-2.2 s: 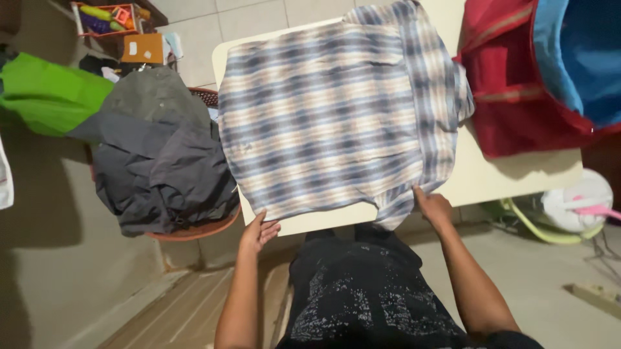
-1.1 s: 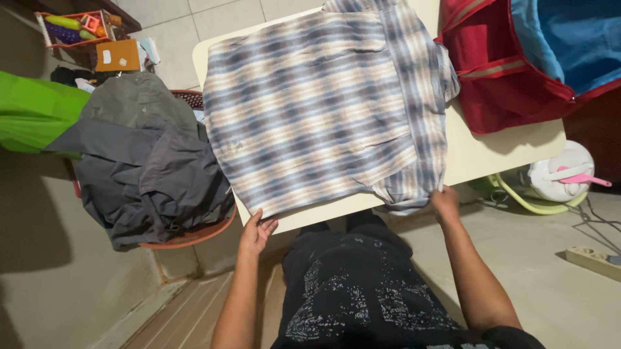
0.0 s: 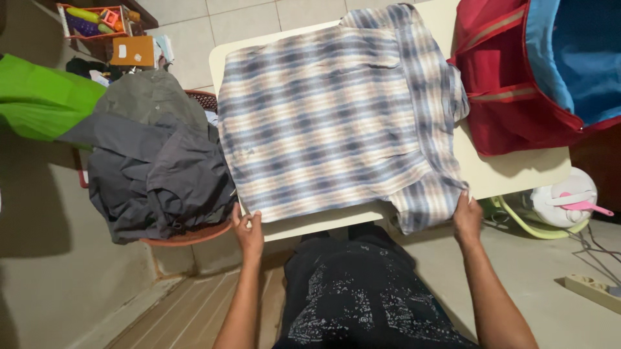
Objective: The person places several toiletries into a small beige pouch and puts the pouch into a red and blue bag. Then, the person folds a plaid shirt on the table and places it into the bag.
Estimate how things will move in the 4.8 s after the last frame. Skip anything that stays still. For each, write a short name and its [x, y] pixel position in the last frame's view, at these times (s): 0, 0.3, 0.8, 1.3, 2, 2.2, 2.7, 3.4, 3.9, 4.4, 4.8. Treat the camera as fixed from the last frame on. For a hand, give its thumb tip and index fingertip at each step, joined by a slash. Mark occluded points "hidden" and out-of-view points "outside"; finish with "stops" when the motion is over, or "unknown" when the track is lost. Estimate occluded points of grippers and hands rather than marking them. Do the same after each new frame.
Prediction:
plaid shirt: [338, 120] [336, 124] [334, 123] [333, 123] [331, 107] [330, 107] [334, 104] [331, 104] [331, 102] [330, 108] [337, 109]
left hand: [257, 214]/[257, 221] [245, 212]/[243, 222] [256, 219]/[255, 221] [271, 219]/[266, 221] [243, 139]/[237, 142] [252, 153]/[239, 150] [252, 158]/[241, 156] [249, 167]/[233, 165] [241, 156]/[235, 163] [239, 162]/[234, 167] [245, 138]/[240, 139]
right hand: [460, 191]/[453, 200] [441, 213]/[447, 218] [465, 207]/[463, 212] [459, 197]/[463, 180] [428, 67]/[438, 56] [426, 128]/[441, 117] [438, 145]/[439, 149] [428, 121]/[440, 122] [437, 132]/[442, 133] [435, 139]/[441, 138] [413, 134]/[418, 130]

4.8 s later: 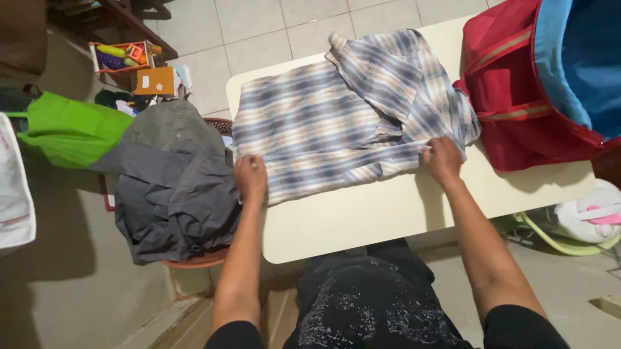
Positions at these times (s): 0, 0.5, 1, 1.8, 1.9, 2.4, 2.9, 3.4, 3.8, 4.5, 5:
left hand: [260, 156]/[255, 157] [333, 83]/[319, 87] [323, 52]/[316, 58] [373, 47]/[371, 32] [391, 81]/[391, 66] [418, 197]/[429, 182] [328, 130]/[324, 120] [287, 154]/[274, 155] [290, 150]/[285, 157] [288, 154]/[285, 153] [284, 152]/[274, 154]
right hand: [425, 150]/[430, 145] [386, 156]/[394, 138] [385, 154]/[392, 139] [391, 154]/[397, 140] [400, 150]/[408, 137] [429, 154]/[424, 131] [421, 143]/[422, 140] [407, 114]/[410, 113] stops

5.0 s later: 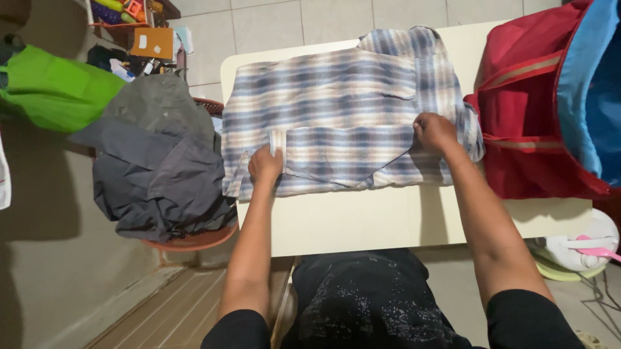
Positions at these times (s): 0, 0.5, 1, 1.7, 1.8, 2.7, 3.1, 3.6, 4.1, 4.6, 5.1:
plaid shirt: [347, 122] [345, 124] [343, 127] [342, 127] [343, 125] [332, 123] [341, 115] [351, 147] [352, 147] [348, 146] [336, 146]
left hand: [280, 150]/[270, 149] [287, 150]/[277, 148] [336, 156]/[332, 136] [314, 154]/[301, 138] [299, 143]/[287, 134] [243, 76]/[241, 75] [235, 72]/[232, 67] [261, 169]/[260, 159] [253, 161]/[253, 154] [225, 141]/[223, 142] [243, 130]/[237, 116]
right hand: [415, 126]/[417, 125] [417, 127]/[412, 122] [343, 159]/[345, 138] [378, 146]/[385, 124] [393, 130]/[399, 116] [400, 17]/[406, 18] [431, 2]/outside [432, 151]/[441, 134] [428, 131]/[431, 131] [431, 138]/[437, 138] [424, 65]/[440, 57]

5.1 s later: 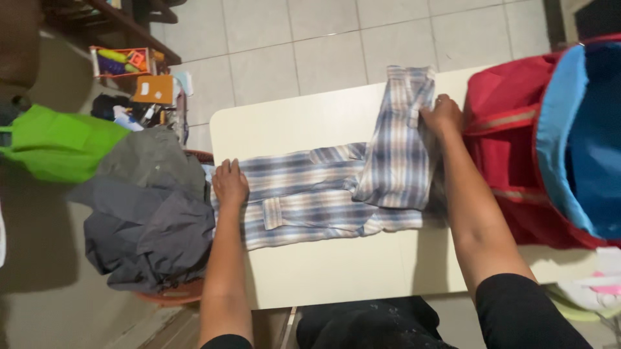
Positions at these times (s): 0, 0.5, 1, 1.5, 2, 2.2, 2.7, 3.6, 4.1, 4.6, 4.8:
plaid shirt: [335, 190] [346, 197] [351, 215] [352, 214] [356, 207] [359, 203] [348, 197] [353, 195] [352, 191] [348, 195] [347, 194]
left hand: [242, 174]/[236, 161] [338, 160]/[323, 130] [379, 292]/[396, 231] [387, 301]/[389, 288] [408, 258]/[388, 248] [406, 168]/[393, 158] [382, 97]/[378, 88] [390, 115]/[394, 101] [281, 221]/[287, 211] [288, 194]/[281, 185] [289, 186]/[284, 182]
right hand: [422, 110]/[439, 102] [423, 153]/[423, 140] [403, 300]/[401, 289] [417, 307]/[415, 299] [421, 232]/[419, 210] [421, 214]/[429, 202] [422, 182]/[429, 179] [420, 184]/[429, 174] [424, 190]/[431, 169] [407, 195]/[402, 190] [412, 200]/[408, 195]

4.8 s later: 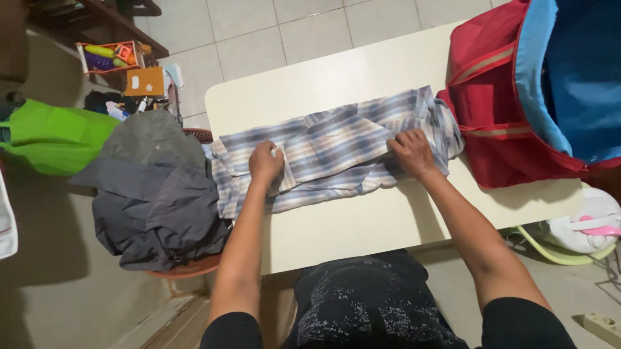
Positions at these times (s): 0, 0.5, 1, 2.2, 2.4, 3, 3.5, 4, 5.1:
plaid shirt: [334, 151] [336, 149] [336, 148] [334, 151] [335, 154] [331, 144] [339, 152] [338, 153] [344, 159]
left hand: [279, 150]/[274, 148] [338, 128]/[334, 119] [344, 153]/[332, 129] [327, 154]/[313, 133] [291, 143]/[272, 133] [249, 141]/[224, 130] [269, 187]/[251, 174] [250, 214]/[258, 215] [232, 156]/[237, 158]
right hand: [396, 148]/[391, 143] [396, 152]/[389, 143] [357, 150]/[355, 130] [356, 141]/[358, 118] [378, 127]/[389, 106] [370, 119]/[380, 97] [369, 154]/[374, 132] [285, 223]/[279, 186] [280, 224]/[261, 199]

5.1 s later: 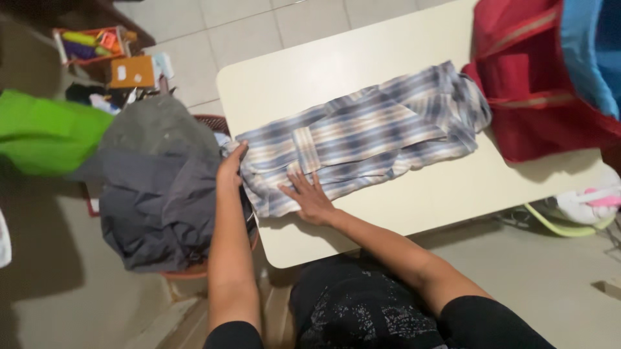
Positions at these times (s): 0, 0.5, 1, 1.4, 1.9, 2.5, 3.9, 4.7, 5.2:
plaid shirt: [361, 139] [350, 145] [382, 135] [374, 135] [378, 132] [366, 134] [374, 133] [375, 135] [380, 132]
left hand: [243, 144]/[246, 146] [233, 136]/[224, 129] [390, 115]/[370, 100] [341, 154]/[316, 139] [347, 142]/[327, 124] [323, 104]/[319, 108] [358, 193]/[366, 171] [354, 161]/[342, 140] [340, 176]/[325, 160]
right hand: [301, 210]/[280, 185] [308, 219]/[287, 188] [411, 163]/[396, 163] [408, 165]/[400, 163] [387, 145]/[387, 136] [361, 90]/[361, 91] [427, 155]/[429, 150] [400, 127]/[410, 103] [326, 126]/[314, 111]

